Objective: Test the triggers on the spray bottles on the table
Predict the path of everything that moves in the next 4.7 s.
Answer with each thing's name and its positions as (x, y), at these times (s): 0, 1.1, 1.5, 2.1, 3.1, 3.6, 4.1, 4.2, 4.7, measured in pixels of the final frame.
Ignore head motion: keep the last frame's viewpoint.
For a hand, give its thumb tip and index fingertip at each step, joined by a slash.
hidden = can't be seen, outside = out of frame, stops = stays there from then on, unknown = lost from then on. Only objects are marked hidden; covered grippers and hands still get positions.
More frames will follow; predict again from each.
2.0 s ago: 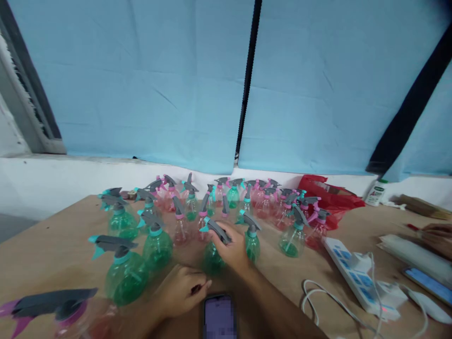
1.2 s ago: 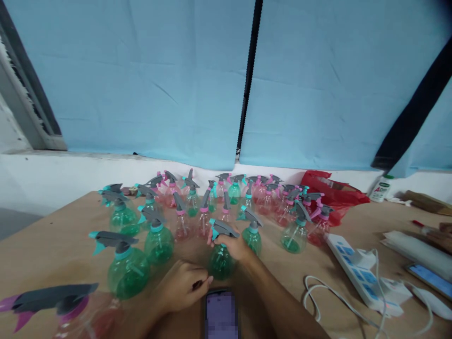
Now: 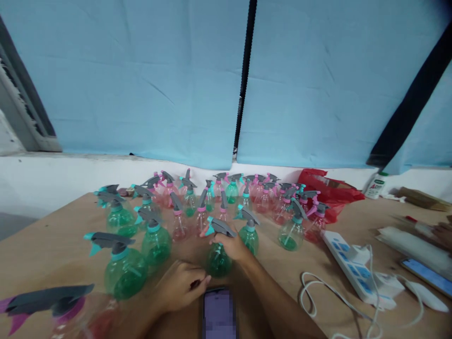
green spray bottle: (219, 252) (219, 252) (229, 255) (243, 259) (248, 264) stops
pink spray bottle: (79, 316) (79, 316) (79, 316) (79, 316) (79, 316) (69, 328) (197, 247) (203, 239) (210, 250)
right hand: (213, 239)/(208, 239) (214, 237)/(207, 235) (221, 235)/(222, 233) (238, 239)/(240, 242) (136, 297)/(128, 270) (50, 314)/(73, 310) (220, 208)/(217, 216) (223, 208)/(221, 213) (211, 228)/(215, 228)

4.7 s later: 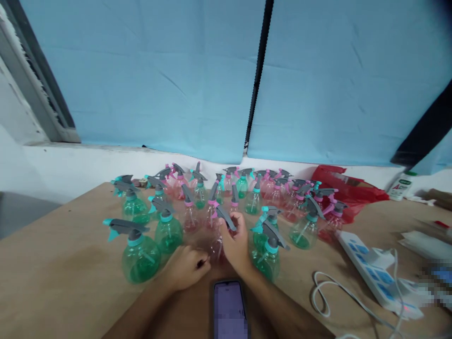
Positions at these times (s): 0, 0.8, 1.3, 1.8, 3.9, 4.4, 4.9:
pink spray bottle: (221, 241) (225, 244) (225, 244) (226, 243) (102, 301) (101, 311) (110, 301)
green spray bottle: (139, 253) (139, 253) (139, 253) (139, 253) (139, 253) (139, 253) (130, 256)
left hand: (205, 262)/(200, 272) (205, 261)/(197, 268) (205, 261)/(197, 268) (205, 262)/(198, 268) (221, 266)/(208, 278) (220, 263)/(209, 277) (229, 263)/(228, 259)
right hand: (223, 220)/(227, 220) (221, 229)/(216, 226) (221, 228)/(218, 226) (223, 230)/(220, 228) (81, 282)/(88, 267) (75, 304)/(89, 269) (130, 238)/(130, 228)

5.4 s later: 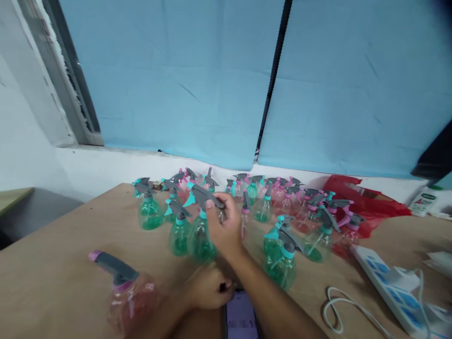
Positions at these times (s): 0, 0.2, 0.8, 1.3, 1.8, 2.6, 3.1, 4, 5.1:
green spray bottle: (202, 231) (227, 229) (234, 242) (236, 244) (235, 247) (234, 244) (234, 243) (231, 239) (165, 250)
right hand: (210, 205)/(211, 198) (227, 207)/(228, 203) (232, 222)/(236, 219) (230, 229)/(223, 223) (228, 231)/(222, 229) (228, 229)/(223, 228) (228, 229)/(221, 223) (230, 224)/(229, 217) (157, 233)/(169, 241)

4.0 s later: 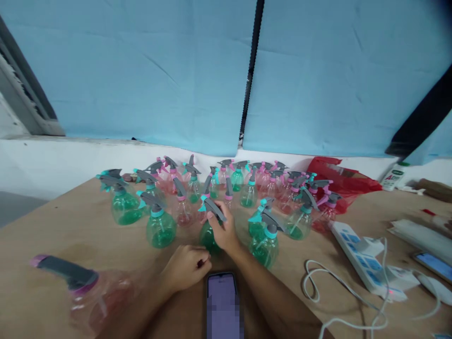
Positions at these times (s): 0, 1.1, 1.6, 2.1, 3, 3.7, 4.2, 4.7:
green spray bottle: (210, 230) (132, 250) (128, 256) (132, 255) stops
green spray bottle: (160, 224) (160, 224) (160, 224) (160, 224) (198, 212) (219, 231) (217, 233) (216, 233)
right hand: (208, 214)/(207, 207) (119, 233)/(135, 239) (107, 246)/(126, 245) (152, 201)/(158, 193) (209, 183)/(211, 184) (216, 215)/(212, 214) (211, 220)/(205, 219) (209, 220)/(202, 220)

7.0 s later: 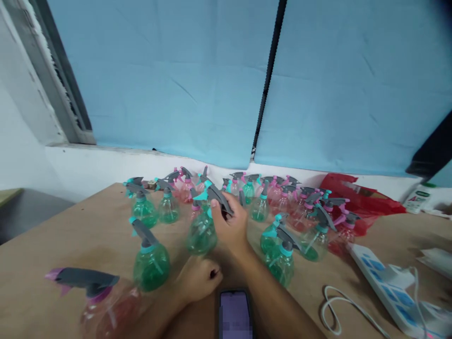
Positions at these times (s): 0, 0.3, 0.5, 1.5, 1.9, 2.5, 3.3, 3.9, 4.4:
green spray bottle: (205, 225) (177, 226) (171, 232) stops
pink spray bottle: (196, 211) (196, 211) (196, 211) (198, 210) (220, 227) (231, 242) (228, 245) stops
left hand: (215, 272)/(210, 285) (216, 275)/(220, 277) (214, 278)/(227, 268) (213, 276)/(211, 286) (214, 273)/(211, 282) (213, 268)/(209, 279) stops
right hand: (212, 203)/(211, 198) (177, 203)/(176, 198) (164, 214)/(166, 210) (200, 191)/(201, 192) (219, 195)/(222, 197) (228, 223)/(221, 217) (225, 232)/(218, 230) (224, 231)/(219, 230) (223, 230)/(218, 228)

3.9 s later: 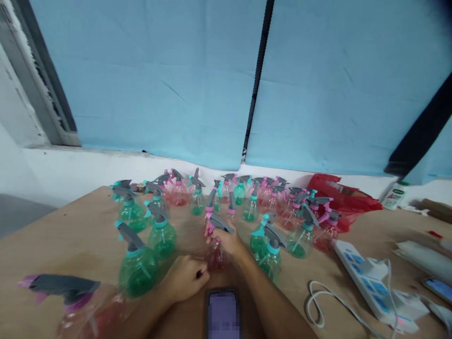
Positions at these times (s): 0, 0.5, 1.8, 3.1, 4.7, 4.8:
pink spray bottle: (216, 247) (215, 247) (189, 215) (185, 219) stops
pink spray bottle: (209, 210) (209, 210) hidden (207, 217) (216, 241) (216, 240)
right hand: (212, 233)/(208, 232) (211, 232)/(207, 230) (200, 196)/(198, 189) (199, 197)/(213, 182) (211, 224)/(205, 225) (211, 222)/(205, 221)

